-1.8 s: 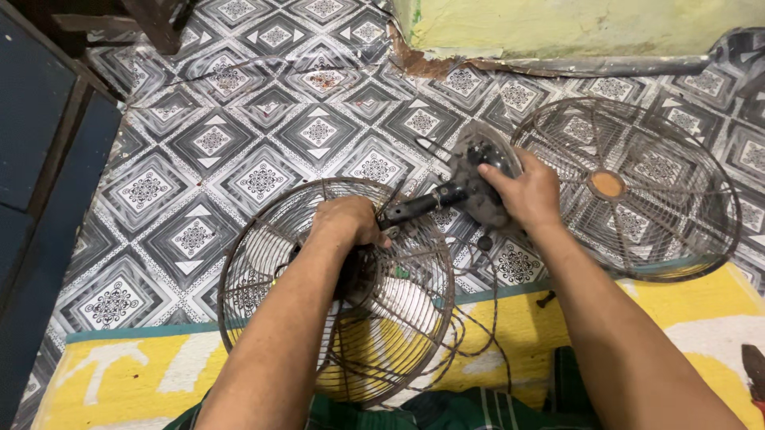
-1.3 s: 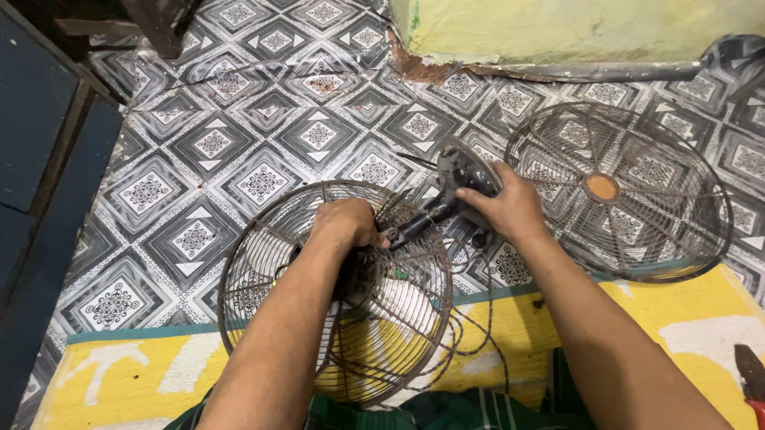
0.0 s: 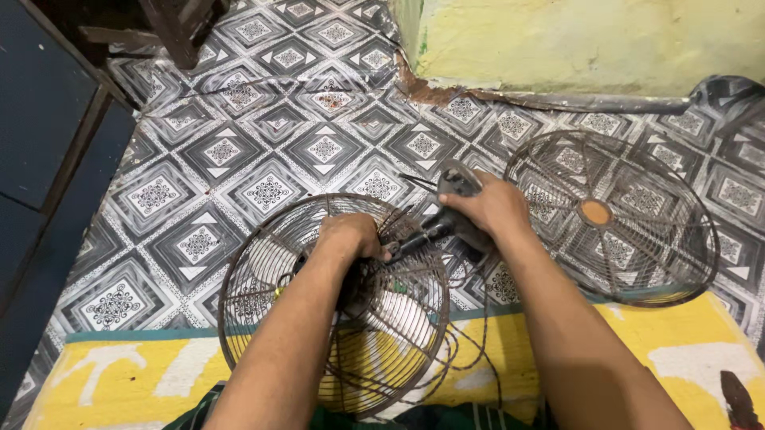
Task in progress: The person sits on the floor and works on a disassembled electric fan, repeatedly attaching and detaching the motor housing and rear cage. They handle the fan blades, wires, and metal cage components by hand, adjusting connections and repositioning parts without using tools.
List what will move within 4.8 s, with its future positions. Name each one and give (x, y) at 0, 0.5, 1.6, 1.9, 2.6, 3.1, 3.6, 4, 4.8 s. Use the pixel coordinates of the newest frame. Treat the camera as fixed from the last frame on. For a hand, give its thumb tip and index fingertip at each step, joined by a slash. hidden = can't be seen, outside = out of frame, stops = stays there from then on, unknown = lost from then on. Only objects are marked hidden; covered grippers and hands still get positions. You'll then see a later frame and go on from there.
black fan base with neck: (460, 213) (462, 216) (478, 214) (482, 211) (480, 206) (483, 214) (485, 217) (484, 218) (462, 211)
left hand: (392, 265)/(364, 245) (395, 237)/(374, 186) (384, 270)/(369, 229) (384, 268)/(361, 248) (392, 263)/(374, 246) (389, 267)/(371, 253) (390, 267)/(371, 247) (387, 268)/(369, 248) (380, 260)/(365, 256)
right hand: (445, 203)/(475, 178) (460, 224)/(483, 208) (480, 217)/(497, 202) (483, 216)/(497, 204) (472, 219)/(520, 180) (432, 251)/(422, 204) (434, 240)/(427, 217) (435, 239)/(424, 222) (421, 244)/(407, 228)

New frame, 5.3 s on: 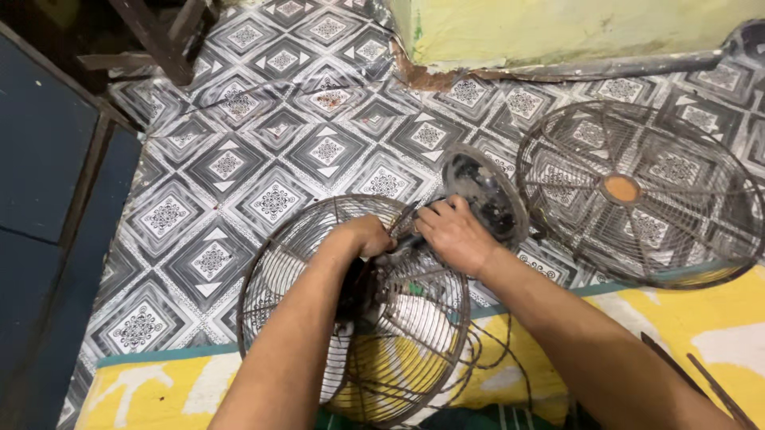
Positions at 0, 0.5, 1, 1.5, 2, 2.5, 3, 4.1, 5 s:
black fan base with neck: (480, 199) (483, 200) (487, 203) (472, 197) (471, 183) (464, 185) (475, 187) (478, 190) (485, 193)
fan head with motor, blades and rear cage: (355, 307) (356, 307) (359, 306) (361, 309) (368, 305) (363, 277) (361, 292) (363, 302) (366, 307)
small dark bolt: hidden (582, 303) (582, 303) (582, 303) (582, 303) (582, 303) hidden hidden (438, 262)
left hand: (392, 245)/(377, 243) (389, 242)/(383, 244) (388, 229)/(382, 223) (366, 242)/(344, 206) (358, 240)/(337, 211) (356, 236)/(329, 207) (359, 232)/(329, 206) (371, 225)/(344, 207) (414, 222)/(399, 227)
right hand: (438, 239)/(422, 224) (436, 233)/(423, 223) (443, 242)/(427, 219) (481, 251)/(496, 188) (480, 237)/(501, 175) (474, 238)/(500, 180) (514, 210)/(531, 173) (565, 296)/(562, 286) (440, 268)/(438, 254)

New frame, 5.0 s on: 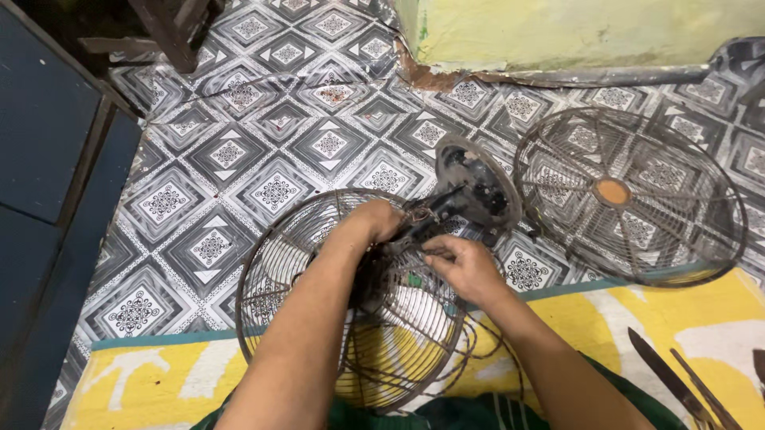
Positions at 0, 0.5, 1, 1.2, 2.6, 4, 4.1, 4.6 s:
fan head with motor, blades and rear cage: (353, 299) (353, 301) (352, 297) (350, 300) (352, 298) (325, 298) stops
small dark bolt: (426, 252) (420, 251) (420, 257) (418, 257) (409, 245) hidden hidden hidden
left hand: (403, 217)/(387, 222) (409, 223)/(397, 230) (411, 215)/(406, 238) (410, 209)/(408, 237) (412, 201)/(396, 219) (353, 204)/(334, 212) stops
right hand: (426, 259)/(425, 247) (424, 260)/(423, 248) (422, 264)/(419, 251) (419, 267)/(419, 254) (410, 251)/(415, 245) (403, 272)/(386, 222) (400, 272)/(386, 223) (400, 264)/(391, 222)

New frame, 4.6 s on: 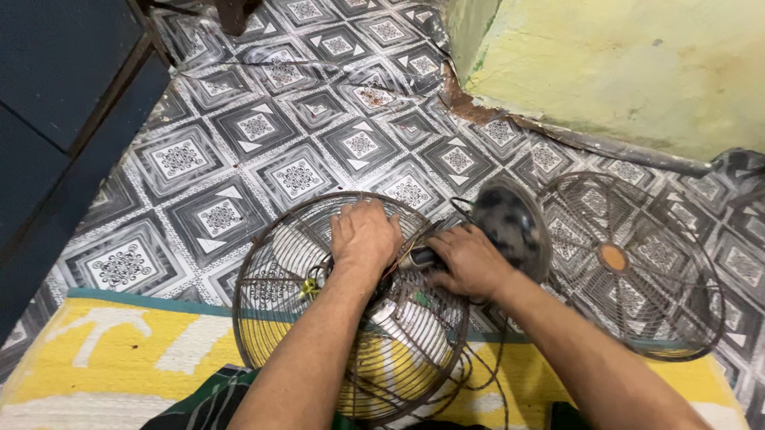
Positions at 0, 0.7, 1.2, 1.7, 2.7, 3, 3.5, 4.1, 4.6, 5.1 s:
black fan base with neck: (502, 232) (495, 228) (495, 228) (495, 228) (495, 228) (495, 228) (495, 228) (477, 233) (497, 221) (484, 237)
fan head with motor, blades and rear cage: (350, 306) (355, 301) (363, 298) (369, 299) (357, 312) (353, 315) (348, 311) stops
small black round knob: hidden hidden (509, 272) (509, 272) hidden hidden (490, 267) (452, 200) (439, 200) (479, 171)
left hand: (398, 220)/(377, 214) (394, 215)/(374, 210) (388, 215)/(368, 198) (396, 205)/(371, 203) (401, 205)/(363, 174) (405, 209)/(366, 173) (418, 241)/(384, 208) (376, 225)/(366, 218) (385, 228)/(373, 231) (377, 249)/(353, 236)
right hand: (431, 285)/(429, 241) (480, 316)/(481, 270) (594, 322)/(619, 287) (574, 325)/(587, 292) (494, 285)/(496, 278) (495, 288)/(492, 283) (473, 276)/(477, 255) (459, 197)/(455, 183) (437, 207)/(440, 199) (480, 179)/(482, 167)

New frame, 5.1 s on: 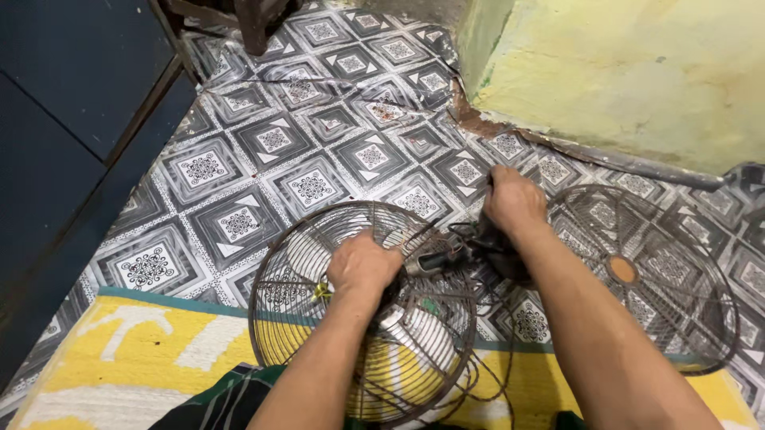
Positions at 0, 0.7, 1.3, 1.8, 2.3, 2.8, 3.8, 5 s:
black fan base with neck: (496, 245) (512, 268) (521, 287) (533, 281) (534, 276) (528, 270) (534, 270) (519, 282)
small black round knob: (491, 180) (537, 273) (543, 312) (450, 265) hidden hidden hidden hidden
left hand: (394, 252)/(371, 241) (399, 255)/(376, 245) (407, 241)/(394, 216) (409, 232)/(398, 201) (415, 231)/(401, 183) (412, 230)/(400, 183) (411, 229)/(398, 185) (405, 257)/(387, 225)
right hand: (493, 188)/(494, 177) (529, 270)/(539, 259) (534, 310)/(541, 294) (450, 269)/(447, 250) (450, 263)/(438, 253) (451, 260)/(433, 248) (430, 255)/(443, 241) (443, 253)/(430, 236)

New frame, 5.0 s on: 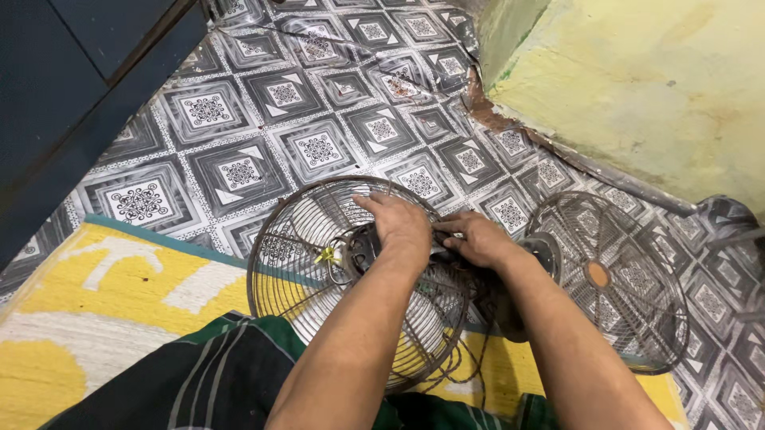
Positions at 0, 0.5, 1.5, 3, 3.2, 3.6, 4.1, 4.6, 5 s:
black fan base with neck: (516, 284) (512, 290) (512, 290) (519, 291) (520, 298) (510, 301) (515, 296) (509, 299) (517, 292)
small black round knob: hidden (459, 216) (480, 232) (454, 238) (455, 243) (454, 242) (455, 237) (449, 237) hidden
left hand: (413, 242)/(399, 207) (419, 226)/(409, 213) (430, 274)/(434, 264) (423, 248)/(427, 257) (417, 248)/(429, 250) stops
right hand: (447, 245)/(436, 226) (459, 225)/(458, 204) (472, 237)/(475, 226) (451, 247)/(451, 234) (452, 248)/(454, 234) (455, 251)/(449, 233) (439, 248)/(453, 236) (435, 249)/(457, 237) (435, 245)/(460, 237)

